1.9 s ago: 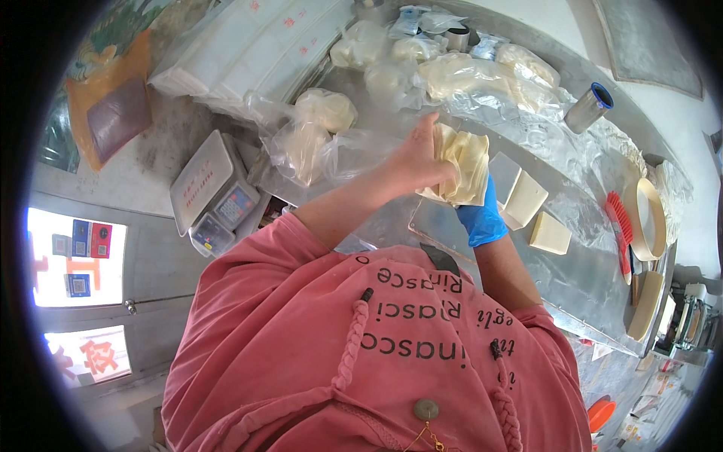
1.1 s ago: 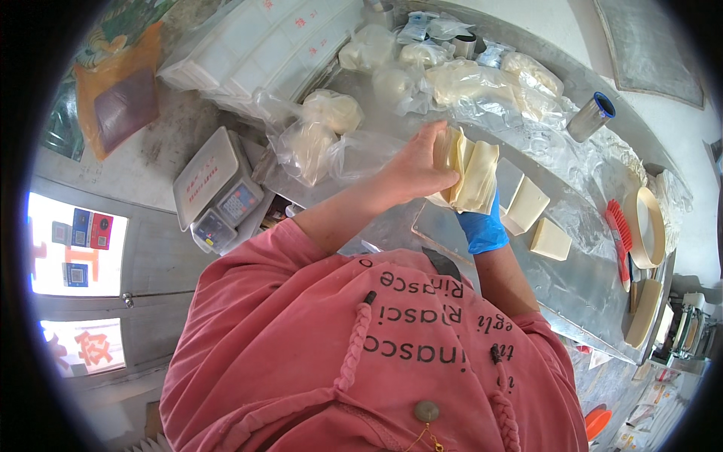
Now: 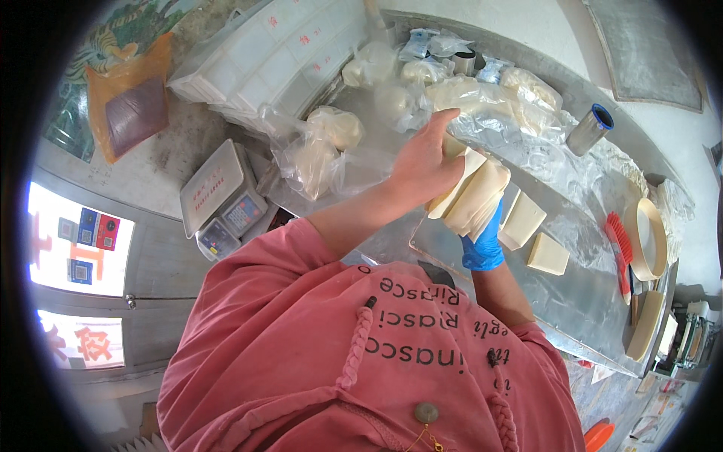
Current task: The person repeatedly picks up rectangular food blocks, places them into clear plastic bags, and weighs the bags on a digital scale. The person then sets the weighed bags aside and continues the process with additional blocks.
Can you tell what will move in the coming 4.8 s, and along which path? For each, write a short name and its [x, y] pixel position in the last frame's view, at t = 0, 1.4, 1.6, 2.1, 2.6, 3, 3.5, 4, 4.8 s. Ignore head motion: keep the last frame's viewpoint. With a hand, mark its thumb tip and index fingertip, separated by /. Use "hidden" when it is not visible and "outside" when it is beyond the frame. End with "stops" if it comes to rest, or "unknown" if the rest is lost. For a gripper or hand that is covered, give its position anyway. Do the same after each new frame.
stack of pale dough wrappers: [470, 190] [468, 185] [484, 179] [506, 184] [511, 185] [512, 183] [522, 189] [520, 190] [397, 178]
left hand: [468, 155]/[452, 119] [443, 207]/[462, 186] [436, 211]/[454, 200] [481, 181]/[483, 158] [488, 168]/[484, 151] [486, 170]/[486, 152] [481, 185]/[481, 167] [465, 211]/[464, 200] [375, 149]/[401, 171]
right hand: [493, 181]/[477, 163] [447, 189]/[463, 161] [466, 191]/[487, 164] [498, 188]/[506, 169] [517, 188]/[513, 171] [503, 186]/[515, 169] [530, 190]/[531, 173] [542, 197]/[533, 180] [413, 160]/[409, 166]

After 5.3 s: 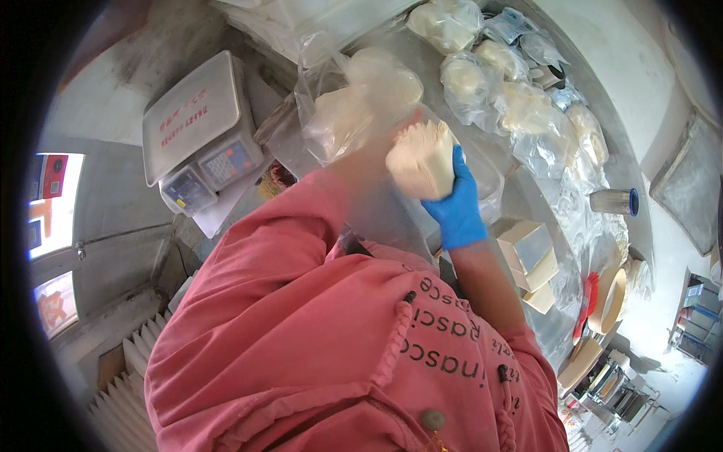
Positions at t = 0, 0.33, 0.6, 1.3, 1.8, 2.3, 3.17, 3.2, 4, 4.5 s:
stack of pale dough wrappers: [423, 160] [456, 183] [454, 189] [437, 188] [449, 196] stops
stack of pale dough wrappers: [542, 270] [542, 270] [542, 270] [542, 270] [542, 270] [542, 270] [541, 272] [543, 272] [576, 282] [582, 299]
clear plastic bag: [469, 175] [434, 172] [428, 178] [432, 189] [440, 206] stops
left hand: [426, 111]/[437, 123] [414, 141]/[402, 132] [428, 174]/[425, 153] [423, 158]/[412, 152] [457, 274]/[456, 270] [493, 295]/[489, 296] [533, 262]/[511, 257] [535, 263]/[513, 256] [571, 281]/[558, 267] [578, 294]/[571, 280]
right hand: [460, 148]/[434, 140] [461, 163]/[464, 163] [459, 172]/[467, 173] [448, 179]/[448, 175] [464, 259]/[473, 254] [590, 320]/[590, 318] [541, 249]/[534, 242] [544, 251]/[536, 246] [567, 268]/[553, 261] [579, 295]/[574, 282]

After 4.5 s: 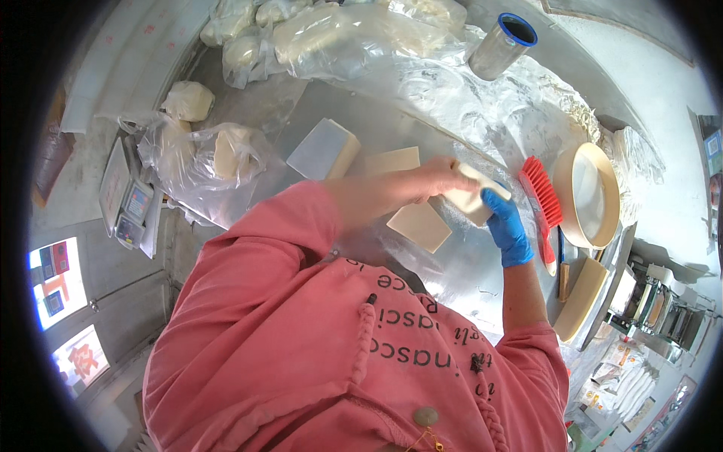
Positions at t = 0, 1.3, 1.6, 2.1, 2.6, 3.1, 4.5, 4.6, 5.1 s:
stack of pale dough wrappers: [474, 193] [501, 166] [485, 174] [486, 166] [488, 191] [463, 166] [484, 175] [417, 192] [172, 178]
left hand: [478, 189]/[472, 176] [447, 128]/[463, 155] [457, 128]/[488, 147] [454, 129]/[463, 140] [471, 111]/[498, 161] [427, 117]/[476, 127] [382, 129]/[416, 142] [391, 132]/[430, 144] [200, 162]/[213, 151]
right hand: [489, 192]/[486, 178] [516, 151]/[504, 145] [499, 143]/[488, 143] [508, 139]/[486, 130] [477, 160]/[476, 145] [531, 191]/[497, 161] [460, 140]/[458, 120] [461, 127]/[445, 118] [199, 147]/[203, 138]

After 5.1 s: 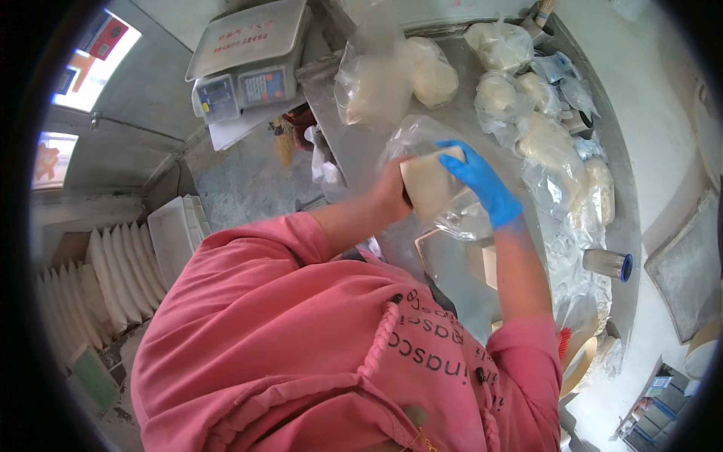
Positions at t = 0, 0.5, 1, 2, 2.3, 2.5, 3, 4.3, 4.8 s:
stack of pale dough wrappers: [458, 183] [458, 183] [458, 183] [458, 183] [458, 183] [458, 183] [458, 183] [509, 126] [475, 67]
stack of pale dough wrappers: [433, 182] [423, 170] [427, 158] [425, 167] [427, 166] [427, 170] [429, 165] [487, 95] [452, 46]
clear plastic bag: [441, 175] [441, 175] [441, 175] [441, 175] [441, 175] [441, 175] [441, 175] [509, 96] [469, 55]
left hand: [413, 157]/[432, 162] [407, 155]/[402, 155] [416, 164]/[411, 159] [419, 148]/[416, 145] [415, 151]/[422, 130] [416, 158]/[432, 135] [421, 161]/[419, 133] [525, 16]/[521, 20] [490, 3]/[483, 4]
right hand: [445, 159]/[441, 146] [425, 143]/[423, 132] [438, 159]/[428, 166] [431, 165]/[428, 159] [436, 171]/[446, 157] [437, 175]/[451, 154] [437, 170]/[448, 163] [577, 119]/[588, 126] [520, 59]/[526, 60]

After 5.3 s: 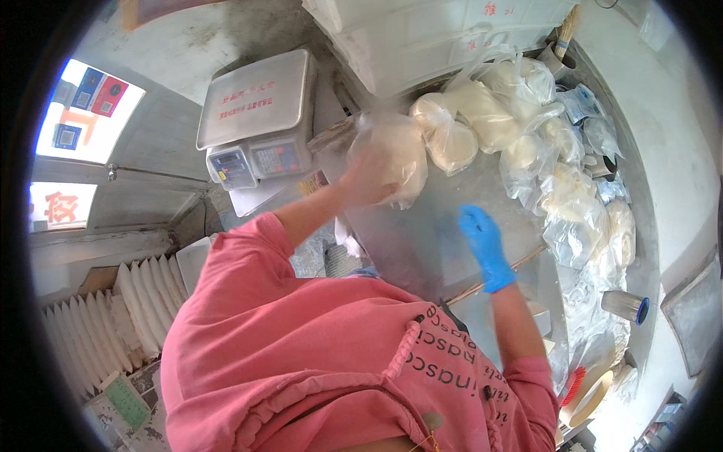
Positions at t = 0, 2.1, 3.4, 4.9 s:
stack of pale dough wrappers: hidden [566, 378] [588, 403] [580, 388]
left hand: [395, 182]/[390, 155] [570, 330]/[569, 346] [591, 380]/[590, 369] [560, 329]/[553, 337]
right hand: [462, 220]/[464, 209] [568, 347]/[567, 345] [575, 360]/[587, 356] [591, 364]/[585, 358]

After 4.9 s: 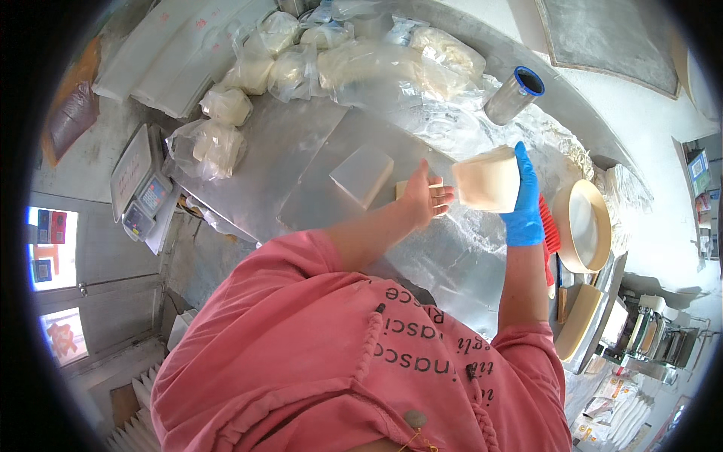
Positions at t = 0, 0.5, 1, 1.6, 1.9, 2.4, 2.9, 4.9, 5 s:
stack of pale dough wrappers: [487, 181] [473, 195] [514, 209] [178, 177] [184, 142] [174, 138] [141, 135] stops
clear plastic bag of dough wrappers: [209, 148] [209, 148] [209, 148] [209, 148] [221, 147] [211, 147] [184, 137] [193, 143] [190, 141]
left hand: [430, 159]/[449, 180] [446, 152]/[469, 171] [459, 180]/[474, 171] [212, 167]/[225, 165] [203, 136]/[210, 138] [196, 150]/[183, 132] [167, 125]/[168, 119] [176, 131]/[178, 131] [174, 127]/[177, 129]
right hand: [495, 158]/[486, 161] [475, 167]/[471, 173] [478, 179]/[480, 176] [213, 153]/[221, 155] [213, 124]/[218, 125] [215, 133]/[226, 122] [220, 132]/[221, 127] [203, 152]/[206, 140] [204, 151]/[209, 139]

